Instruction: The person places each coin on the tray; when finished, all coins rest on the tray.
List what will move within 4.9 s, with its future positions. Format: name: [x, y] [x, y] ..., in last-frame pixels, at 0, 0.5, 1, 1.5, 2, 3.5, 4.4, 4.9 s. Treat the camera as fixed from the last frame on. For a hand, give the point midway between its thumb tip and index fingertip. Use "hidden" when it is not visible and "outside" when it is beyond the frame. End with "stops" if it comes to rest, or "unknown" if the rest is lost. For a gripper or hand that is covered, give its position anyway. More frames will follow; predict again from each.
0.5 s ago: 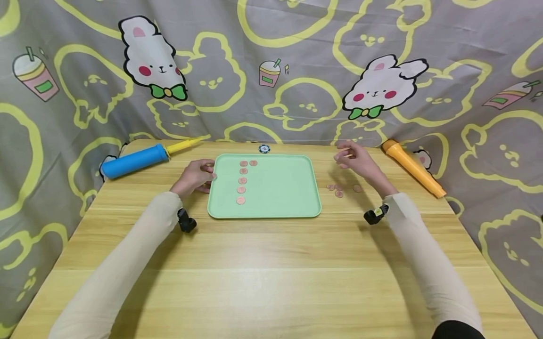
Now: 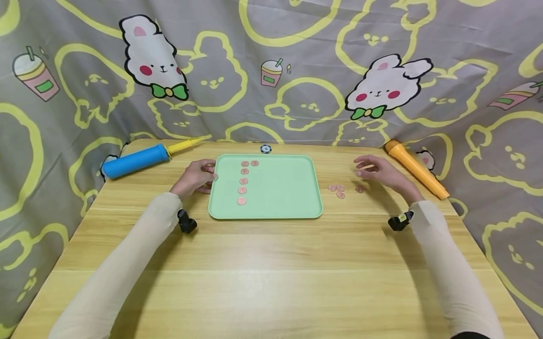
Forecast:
copper coin: [360, 189] [359, 187] [357, 176] [344, 172] [322, 170] [263, 168] [255, 170] [255, 170]
right hand: [357, 168] [359, 187] [359, 174] [345, 169] [324, 161] [264, 167] [261, 171] [260, 166]

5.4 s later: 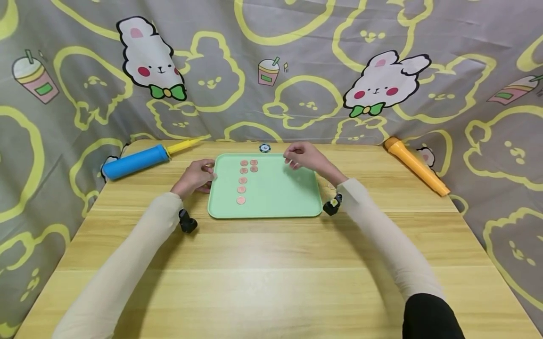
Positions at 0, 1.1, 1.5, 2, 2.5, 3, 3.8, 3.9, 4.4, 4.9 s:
copper coin: [340, 186] [340, 186] [338, 184] [336, 178] [334, 171] [329, 162] [269, 176] [264, 175] [255, 178] [255, 178]
right hand: [285, 155] [339, 180] [338, 182] [336, 178] [337, 171] [329, 160] [270, 177] [264, 177] [256, 179] [257, 183]

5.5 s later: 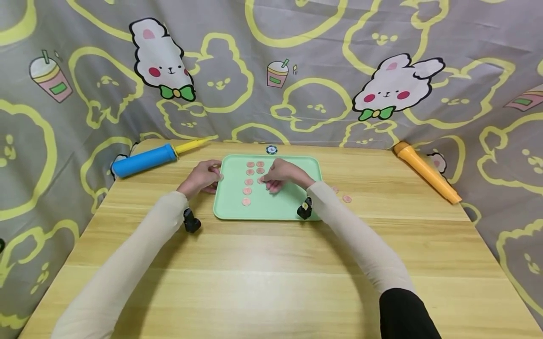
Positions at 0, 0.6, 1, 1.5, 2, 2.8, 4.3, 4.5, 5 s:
copper coin: [335, 189] [335, 189] [335, 189] [335, 189] [335, 189] [335, 189] [333, 180] [324, 179] [300, 180]
right hand: [263, 184] [269, 179] [283, 177] [303, 173] [328, 166] [341, 179] [337, 177] [327, 179] [299, 181]

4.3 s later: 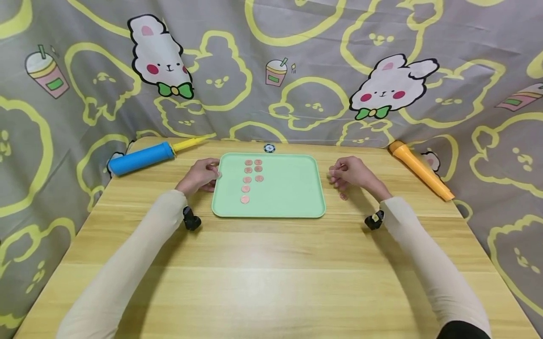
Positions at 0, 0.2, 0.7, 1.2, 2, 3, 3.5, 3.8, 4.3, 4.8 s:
copper coin: [331, 178] [321, 177] [298, 177] [275, 183] [259, 187] stops
right hand: [334, 175] [324, 177] [297, 179] [276, 181] [261, 188] [262, 192] [264, 190] [274, 187] [307, 171] [347, 171]

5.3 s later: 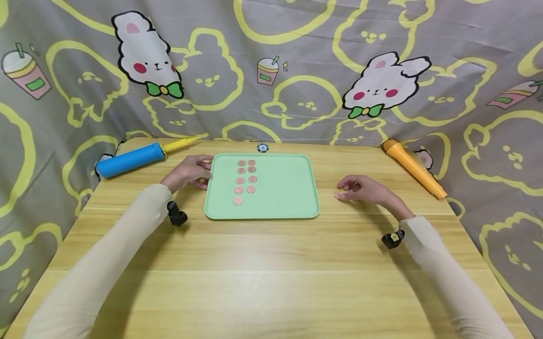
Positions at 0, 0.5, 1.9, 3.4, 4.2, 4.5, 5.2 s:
copper coin: [338, 196] [337, 194] [337, 177] [282, 183] [251, 198] stops
right hand: [340, 193] [337, 194] [339, 175] [282, 185] [256, 198] [256, 199] [255, 203]

